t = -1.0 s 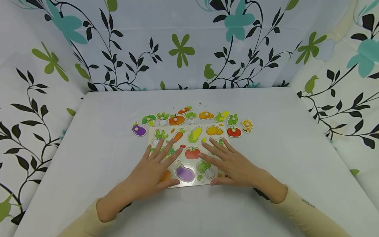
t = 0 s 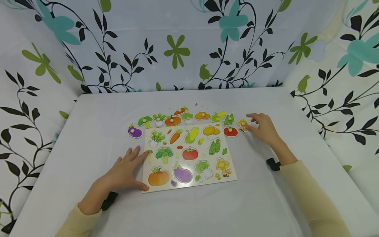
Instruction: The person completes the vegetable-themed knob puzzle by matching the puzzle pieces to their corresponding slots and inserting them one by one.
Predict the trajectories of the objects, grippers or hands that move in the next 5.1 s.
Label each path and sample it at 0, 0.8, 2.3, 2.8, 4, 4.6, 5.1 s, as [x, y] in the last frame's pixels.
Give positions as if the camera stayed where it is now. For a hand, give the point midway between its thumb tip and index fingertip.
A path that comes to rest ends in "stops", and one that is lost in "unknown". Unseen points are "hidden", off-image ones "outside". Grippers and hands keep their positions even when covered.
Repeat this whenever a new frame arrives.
yellow mushroom puzzle piece: [243, 125] [242, 125] [222, 167] stops
red tomato puzzle piece: [230, 132] [230, 132] [230, 132] [230, 132] [204, 143] [189, 154] [190, 154]
right hand: [242, 121] [239, 125] [220, 154] [229, 130] [201, 142] [186, 154] [185, 155]

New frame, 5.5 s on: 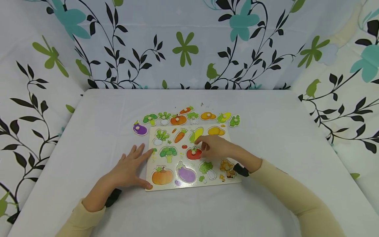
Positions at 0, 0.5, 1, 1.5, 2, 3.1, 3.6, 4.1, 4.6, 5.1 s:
green pea pods puzzle piece: [235, 121] [235, 121] [234, 121] [234, 121] [222, 141] [219, 148] stops
yellow corn puzzle piece: [224, 117] [224, 117] [224, 117] [224, 117] [224, 117] [224, 117] [224, 117] [222, 118] [223, 114] [198, 132]
right hand: [195, 149] [228, 119] [231, 121] [232, 120] [219, 140] [216, 137] [224, 115] [221, 118] [221, 114] [199, 130]

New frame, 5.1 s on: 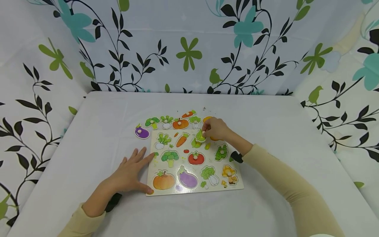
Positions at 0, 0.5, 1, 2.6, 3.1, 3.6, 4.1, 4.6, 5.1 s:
golden potato puzzle piece: [208, 119] [208, 119] [208, 119] [215, 125] [216, 136] stops
right hand: [201, 134] [195, 140] [199, 127] [213, 126] [214, 137] [214, 137] [213, 126] [193, 121] [192, 124]

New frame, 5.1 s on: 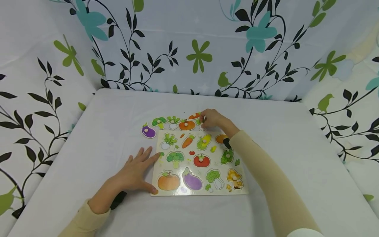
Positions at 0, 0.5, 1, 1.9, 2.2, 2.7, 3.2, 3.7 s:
green and white cabbage puzzle piece: [201, 123] [203, 123] [209, 145] [214, 179] stops
right hand: [199, 125] [202, 123] [207, 146] [212, 181] [212, 181] [211, 174] [203, 118] [192, 116]

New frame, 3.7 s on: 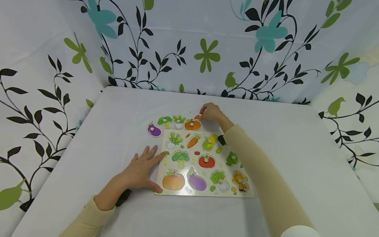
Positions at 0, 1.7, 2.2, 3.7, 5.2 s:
orange carrot puzzle piece: [199, 117] [191, 142] stops
purple eggplant puzzle piece: [155, 130] [155, 130] [155, 130] [155, 131] [187, 168]
right hand: [197, 116] [188, 144] [205, 139] [241, 164] [241, 164]

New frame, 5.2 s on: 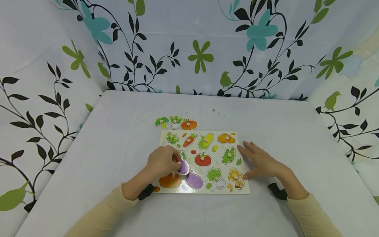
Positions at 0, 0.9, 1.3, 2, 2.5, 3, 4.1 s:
purple eggplant puzzle piece: [182, 167] [195, 180] stops
left hand: [176, 165] [187, 179] [189, 179] [189, 176] [162, 119] [158, 115] [159, 121]

